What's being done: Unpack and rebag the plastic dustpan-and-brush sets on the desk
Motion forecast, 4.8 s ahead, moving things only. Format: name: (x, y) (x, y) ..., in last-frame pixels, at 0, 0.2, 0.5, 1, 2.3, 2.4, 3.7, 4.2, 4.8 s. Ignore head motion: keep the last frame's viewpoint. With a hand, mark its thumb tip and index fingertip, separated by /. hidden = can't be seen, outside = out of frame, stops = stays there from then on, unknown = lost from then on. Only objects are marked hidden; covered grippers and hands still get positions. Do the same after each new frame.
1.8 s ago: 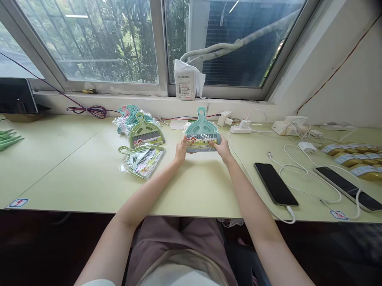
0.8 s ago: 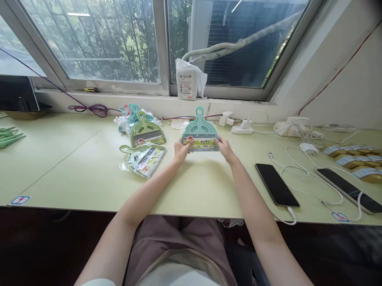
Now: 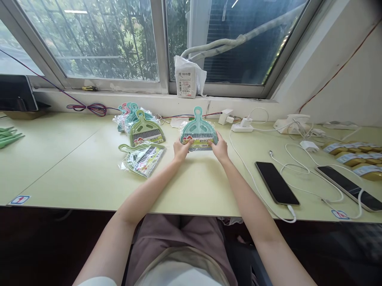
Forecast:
teal bagged dustpan-and-brush set: (199, 132) (197, 132) (193, 135) (191, 136) (196, 138) (197, 139) (216, 135) stops
green dustpan: (143, 157) (143, 157) (143, 157) (143, 157) (143, 157) (143, 157) (143, 157) (143, 157) (151, 161)
green hand brush with grey bristles: (143, 157) (143, 157) (143, 157) (143, 157) (143, 157) (143, 157) (143, 157) (143, 157) (151, 160)
colourful printed label card: (149, 160) (149, 160) (149, 160) (149, 160) (149, 160) (149, 160) (149, 160) (149, 160) (158, 164)
clear plastic bag: (141, 160) (141, 160) (141, 160) (141, 160) (141, 160) (141, 160) (141, 160) (141, 160) (150, 163)
left hand: (194, 140)/(189, 140) (193, 139)/(188, 140) (193, 141)/(179, 136) (194, 144)/(176, 133) (187, 142)/(182, 139) (187, 142)/(183, 140) (193, 148)/(197, 148) (153, 151)/(153, 143) (143, 160)/(139, 159)
right hand: (208, 141)/(214, 129) (210, 141)/(211, 129) (210, 142)/(210, 131) (205, 142)/(207, 131) (201, 146)/(197, 145) (202, 146)/(199, 144) (214, 145)/(211, 148) (206, 146)/(204, 151) (206, 147)/(204, 152)

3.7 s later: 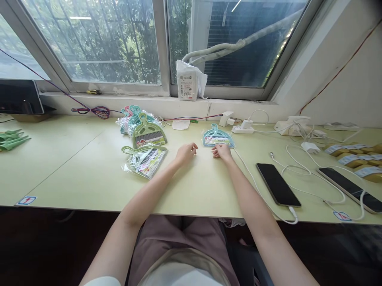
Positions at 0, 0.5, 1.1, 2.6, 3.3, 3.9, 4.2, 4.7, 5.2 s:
green dustpan: (145, 160) (145, 160) (154, 162) (190, 143) (198, 139) (201, 139) (194, 140) (185, 145) (186, 146)
green hand brush with grey bristles: (145, 160) (145, 160) (154, 162) (190, 142) (199, 139) (201, 138) (194, 139) (185, 145) (185, 146)
colourful printed label card: (151, 163) (151, 163) (160, 165) (198, 147) (206, 144) (207, 143) (200, 145) (210, 155) (225, 164)
clear plastic bag: (143, 162) (143, 162) (153, 164) (186, 144) (168, 138) (147, 138) (148, 142) stops
left hand: (194, 150)/(198, 150) (156, 153)/(155, 145) (145, 162)/(142, 161) (179, 143)/(179, 144) (163, 135)/(161, 134) (144, 132)/(140, 127) (184, 141)/(180, 136) (173, 139)/(173, 136) (176, 141)/(175, 138)
right hand: (215, 147)/(212, 150) (207, 147)/(205, 153) (207, 148)/(205, 153) (203, 141)/(202, 142) (210, 139)/(210, 140) (212, 140)/(213, 140) (206, 140)/(206, 141) (210, 150)/(206, 149) (202, 144)/(200, 142)

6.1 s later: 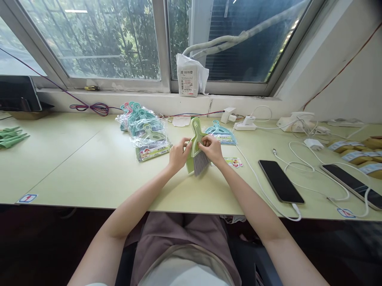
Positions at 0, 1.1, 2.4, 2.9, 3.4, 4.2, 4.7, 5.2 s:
green dustpan: (192, 156) (190, 161) (190, 161) (191, 163) (197, 164) (198, 163) (196, 163) (195, 163)
green hand brush with grey bristles: (198, 151) (219, 162) (219, 161) (202, 163) (198, 164) (198, 162) (196, 162) (194, 162)
left hand: (192, 142)/(192, 142) (178, 148)/(180, 150) (179, 147)/(178, 150) (185, 150)/(183, 152) (190, 152)/(188, 154) (191, 153)/(189, 154) (193, 151)/(193, 150) (193, 150)/(193, 149)
right hand: (198, 143)/(203, 144) (217, 152)/(222, 151) (217, 150)/(222, 148) (200, 152)/(204, 151) (196, 154)/(199, 153) (198, 147)/(198, 146) (193, 149)/(195, 149) (193, 148)/(196, 146)

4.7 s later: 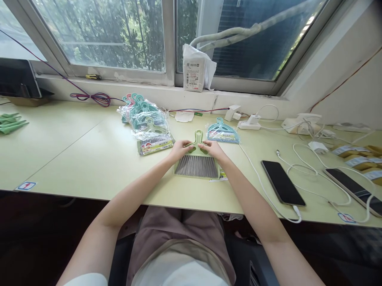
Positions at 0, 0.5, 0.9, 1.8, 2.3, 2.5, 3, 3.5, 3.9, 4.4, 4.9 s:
green dustpan: (197, 160) (196, 159) (195, 150) (187, 135) (187, 136) (187, 136) (189, 136) (191, 137) stops
green hand brush with grey bristles: (197, 159) (196, 158) (195, 150) (187, 135) (187, 136) (187, 136) (188, 134) (191, 135) stops
colourful printed label card: (223, 174) (223, 174) (223, 174) (216, 170) (217, 170) (200, 173) (196, 144) (196, 146) (195, 145) (194, 141) (196, 141)
left hand: (196, 147)/(195, 147) (195, 146)/(195, 145) (192, 143)/(190, 143) (181, 134)/(177, 132) (181, 134)/(178, 133) (181, 134)/(178, 134) (184, 136)/(180, 134) (190, 144)/(184, 136) (189, 143)/(183, 134) (187, 140)/(182, 131) (190, 141)/(185, 134)
right hand: (195, 145)/(197, 145) (195, 144)/(198, 142) (212, 138)/(210, 143) (207, 163)/(205, 163) (207, 166)/(207, 162) (198, 161)/(197, 156) (203, 143)/(206, 142) (204, 142)/(206, 144) (209, 137)/(215, 134) (199, 139)/(198, 140) (197, 143)/(198, 141)

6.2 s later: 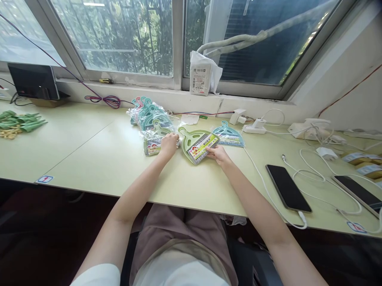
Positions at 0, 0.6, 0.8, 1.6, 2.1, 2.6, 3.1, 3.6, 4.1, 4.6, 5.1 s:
green dustpan: (196, 145) (195, 146) (195, 146) (193, 148) (193, 149) (193, 149) (195, 145) (203, 133) (198, 141) (195, 149) (202, 138)
green hand brush with grey bristles: (195, 143) (194, 144) (194, 144) (192, 147) (193, 147) (192, 147) (195, 143) (203, 131) (198, 140) (196, 148) (202, 136)
colourful printed label card: (202, 146) (201, 148) (201, 148) (199, 149) (199, 150) (199, 150) (200, 146) (209, 138) (205, 142) (205, 147) (209, 140)
clear plastic bag: (161, 133) (165, 132) (164, 132) (164, 131) (165, 131) (163, 130) (185, 121) (187, 111) (184, 115) (179, 130) (194, 126)
left hand: (174, 142)/(180, 140) (173, 140)/(174, 139) (174, 139)/(173, 134) (168, 141)/(169, 140) (169, 138)/(174, 133) (167, 138)/(172, 134) (177, 135)/(181, 133) (179, 132)/(183, 134) (173, 130)/(178, 132) (174, 130)/(178, 132) (185, 138)/(189, 142)
right hand: (204, 148)/(206, 146) (203, 149)/(204, 147) (204, 149)/(204, 146) (202, 151)/(202, 148) (201, 150)/(202, 148) (201, 150)/(202, 147) (202, 147)/(203, 145) (208, 140)/(210, 139) (207, 144)/(207, 142) (207, 149)/(206, 147) (209, 143)/(210, 141)

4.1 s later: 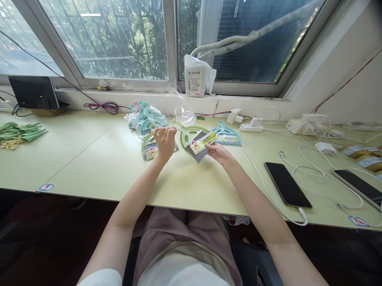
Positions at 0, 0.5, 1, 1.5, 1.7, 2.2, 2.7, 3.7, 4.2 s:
green dustpan: (195, 142) (193, 151) (199, 139) (199, 134) (197, 136) (200, 132) stops
green hand brush with grey bristles: (195, 141) (194, 150) (200, 137) (199, 132) (197, 134) (200, 130) stops
clear plastic bag: (180, 118) (176, 133) (190, 128) (192, 123) (193, 124) (198, 128) (198, 130) stops
left hand: (170, 133)/(175, 135) (171, 132)/(174, 135) (182, 140)/(186, 144) (174, 125)/(172, 120) (190, 136)/(189, 131) (198, 150)/(200, 143) (195, 143)/(196, 140) (202, 150)/(201, 143) (198, 144)/(198, 140)

